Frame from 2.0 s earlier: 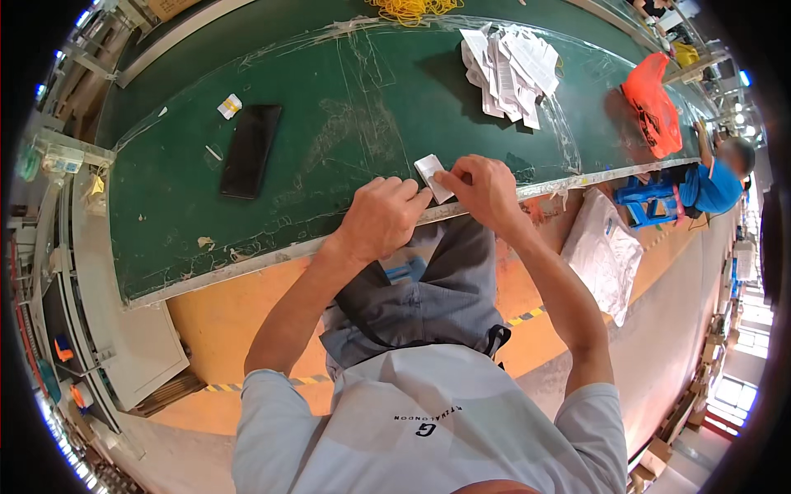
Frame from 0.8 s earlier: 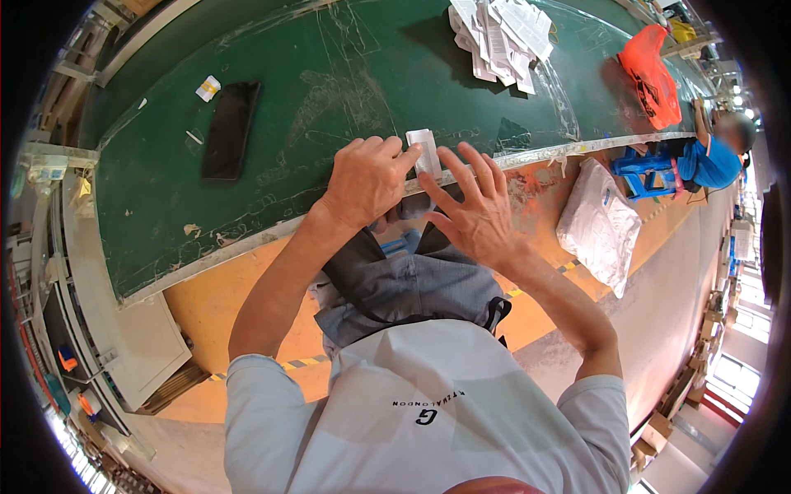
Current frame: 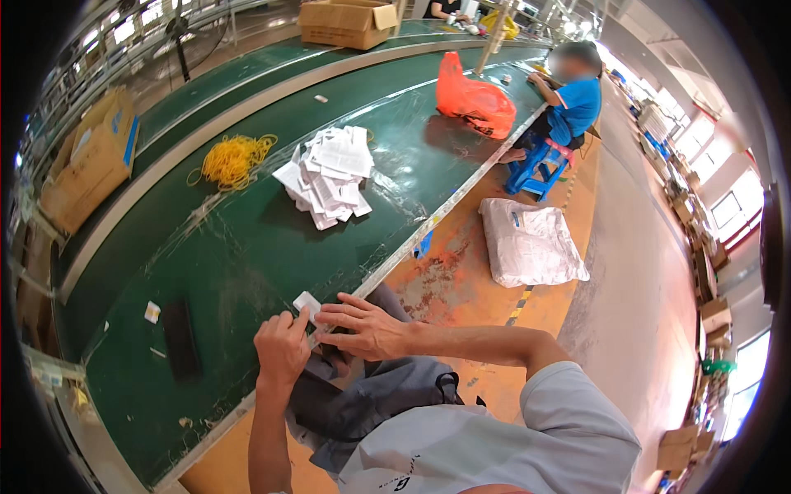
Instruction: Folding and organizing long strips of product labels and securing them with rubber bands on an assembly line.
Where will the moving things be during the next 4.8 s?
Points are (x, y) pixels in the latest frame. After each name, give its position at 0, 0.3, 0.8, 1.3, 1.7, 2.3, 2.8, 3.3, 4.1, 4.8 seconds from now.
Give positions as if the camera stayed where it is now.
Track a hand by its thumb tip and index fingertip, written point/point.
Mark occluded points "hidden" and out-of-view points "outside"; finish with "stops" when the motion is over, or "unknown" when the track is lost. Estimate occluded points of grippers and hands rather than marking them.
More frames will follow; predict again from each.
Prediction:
left hand: (300, 328)/(306, 310) (294, 326)/(301, 311) (303, 324)/(301, 315) (312, 312)/(307, 306) (311, 323)/(307, 315) (310, 320)/(308, 314) (307, 319)/(307, 313) stops
right hand: (345, 347)/(318, 332) (333, 336)/(318, 327) (331, 338)/(322, 331) (345, 319)/(330, 312) (341, 323)/(330, 315) (330, 312)/(332, 305) (323, 303)/(326, 298) (321, 301)/(322, 293) (344, 329)/(317, 321) (331, 316)/(325, 311)

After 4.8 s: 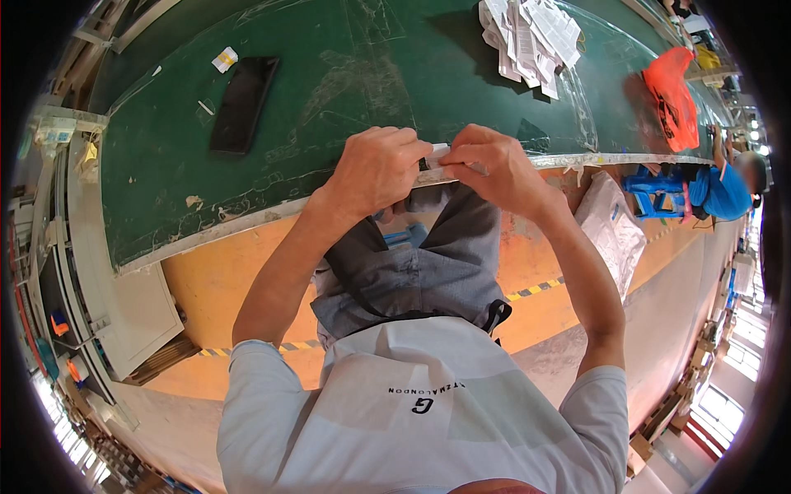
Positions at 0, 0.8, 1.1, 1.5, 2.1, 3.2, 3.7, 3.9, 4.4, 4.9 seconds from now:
small folded white label: (438, 154) (442, 144) (437, 131) (436, 125) (428, 120) hidden hidden hidden hidden hidden
bundle of folded white labels: hidden hidden (395, 140) (394, 133) (392, 131) (411, 139) (416, 128) (411, 122) (413, 114) (428, 117)
left hand: (415, 155)/(425, 149) (426, 148)/(422, 143) (429, 135)/(422, 131) (428, 128)/(422, 126) (367, 78)/(414, 88) (408, 101)/(420, 95) (403, 93)/(417, 96) (409, 92)/(422, 84) (395, 83)/(420, 77) (412, 91)/(428, 78)
right hand: (452, 171)/(448, 162) (448, 148)/(449, 136) (448, 141)/(445, 133) (439, 134)/(437, 123) (442, 116)/(434, 118) (423, 127)/(428, 117) (410, 144)/(419, 123) (409, 133)/(417, 118) (416, 130)/(424, 118) (421, 128)/(424, 108)

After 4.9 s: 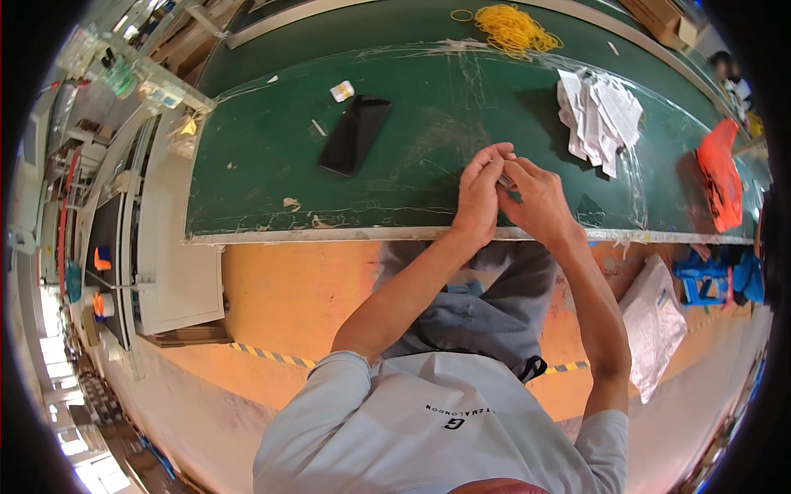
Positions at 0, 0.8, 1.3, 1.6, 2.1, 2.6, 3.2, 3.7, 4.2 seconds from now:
bundle of folded white labels: (506, 180) (483, 167) (479, 167) (481, 168) (484, 169) (479, 170) (498, 150) (466, 101) (445, 107)
left hand: (496, 155)/(509, 147) (478, 163)/(478, 150) (474, 176)/(478, 157) (475, 176)/(479, 154) (476, 179)/(480, 157) (476, 181)/(478, 162) (485, 156)/(490, 136) (462, 107)/(463, 95) (447, 110)/(451, 100)
right hand: (499, 189)/(504, 172) (483, 171)/(485, 159) (487, 165)/(490, 158) (485, 160)/(490, 160) (503, 126)/(484, 106) (485, 161)/(492, 164) (500, 160)/(501, 142) (476, 34)/(475, 31) (452, 29)/(458, 24)

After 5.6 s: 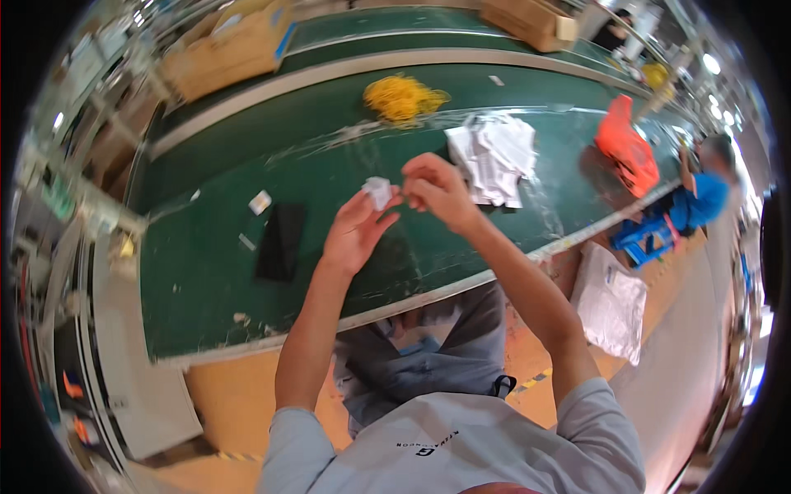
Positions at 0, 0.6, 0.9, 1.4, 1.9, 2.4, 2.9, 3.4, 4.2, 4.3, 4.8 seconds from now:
bundle of folded white labels: (377, 193) (368, 203) (377, 206) (378, 205) (383, 210) (392, 228) (387, 210) (403, 231) (387, 229) (395, 237) (409, 228)
yellow rubber band: hidden (401, 202) (406, 197) (412, 202) (397, 198) (405, 227) (412, 216) (412, 222) (411, 214) (414, 214) (429, 230)
left hand: (364, 202)/(379, 187) (356, 209)/(376, 196) (366, 209)/(383, 198) (366, 209)/(383, 200) (370, 216)/(390, 201) (388, 230)/(396, 215) (373, 218)/(395, 206) (393, 235)/(404, 220) (377, 235)/(400, 222) (378, 235)/(400, 222) (405, 234)/(412, 226)
right hand: (404, 188)/(402, 178) (408, 189)/(409, 184) (406, 185)/(407, 179) (413, 188)/(413, 183) (410, 195)/(413, 188) (406, 221)/(412, 207) (421, 211)/(427, 200) (418, 223)/(420, 212) (422, 213)/(418, 218) (438, 199)/(436, 203) (439, 224)/(435, 233)

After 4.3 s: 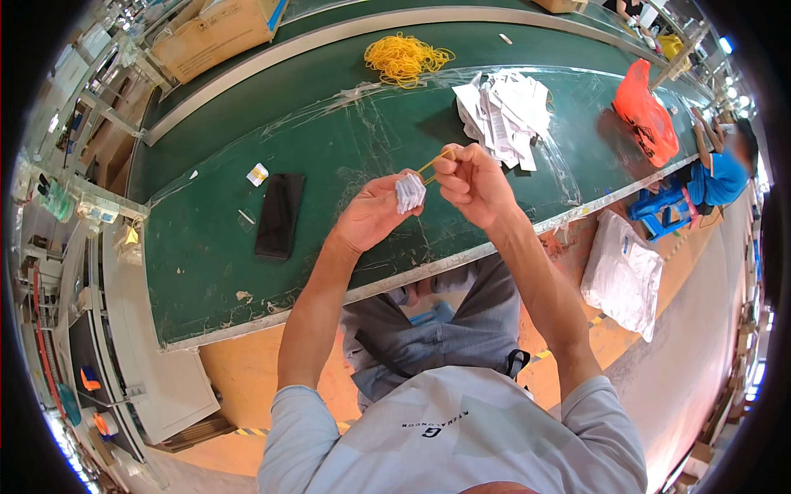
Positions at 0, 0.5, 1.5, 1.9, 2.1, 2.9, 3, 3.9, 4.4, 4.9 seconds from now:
bundle of folded white labels: (409, 193) (423, 184) (408, 172) (409, 172) (404, 167) (413, 189) (413, 187) (414, 169) (419, 185) (414, 192)
yellow rubber band: (431, 168) (448, 186) (420, 197) (404, 196) (426, 185) hidden hidden (417, 164) (425, 183) (429, 188)
left hand: (391, 190)/(415, 177) (422, 189)/(429, 181) (407, 178)/(408, 164) (407, 176)/(409, 161) (405, 175)/(407, 159) (424, 192)/(419, 179) (415, 189)/(411, 177) (421, 178)/(400, 152) (438, 205)/(428, 168) (442, 204)/(430, 171)
right hand: (459, 152)/(456, 156) (460, 179)/(455, 189) (425, 228)/(419, 209) (414, 242)/(406, 214) (441, 207)/(435, 198) (415, 170)/(426, 173) (407, 181)/(419, 173) (427, 162)/(412, 163) (437, 173)/(415, 179) (446, 176)/(422, 176)

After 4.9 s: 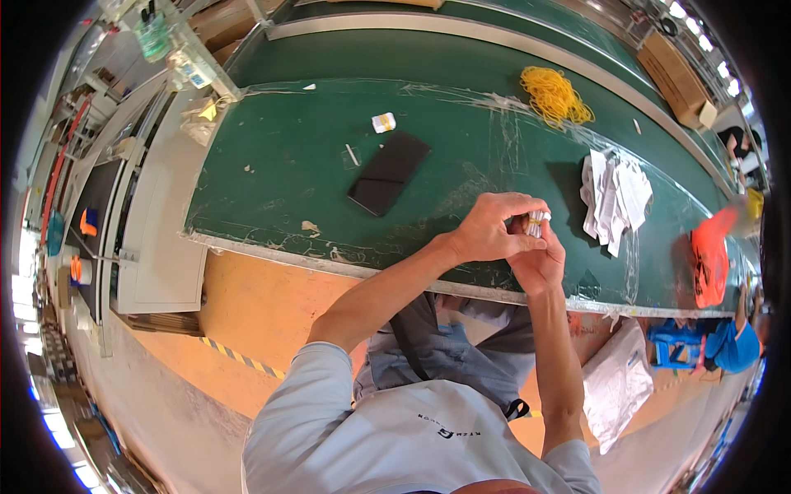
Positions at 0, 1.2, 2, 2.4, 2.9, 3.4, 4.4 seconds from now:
bundle of folded white labels: (534, 222) hidden (354, 108) stops
long white label strip: hidden hidden (630, 190) (638, 178) (591, 190) (543, 196) (544, 222)
left hand: (540, 243)/(546, 209) (370, 94)/(365, 76) (529, 206)/(532, 197) (532, 206)/(534, 200) (536, 177)/(544, 183) (530, 181)/(529, 185) (535, 205)/(536, 193)
right hand: (550, 220)/(529, 208) (504, 228)/(497, 223) (623, 225)/(635, 200) (651, 213)/(652, 208) (610, 228)/(605, 233) (570, 232)/(578, 223) (552, 224)/(557, 213)

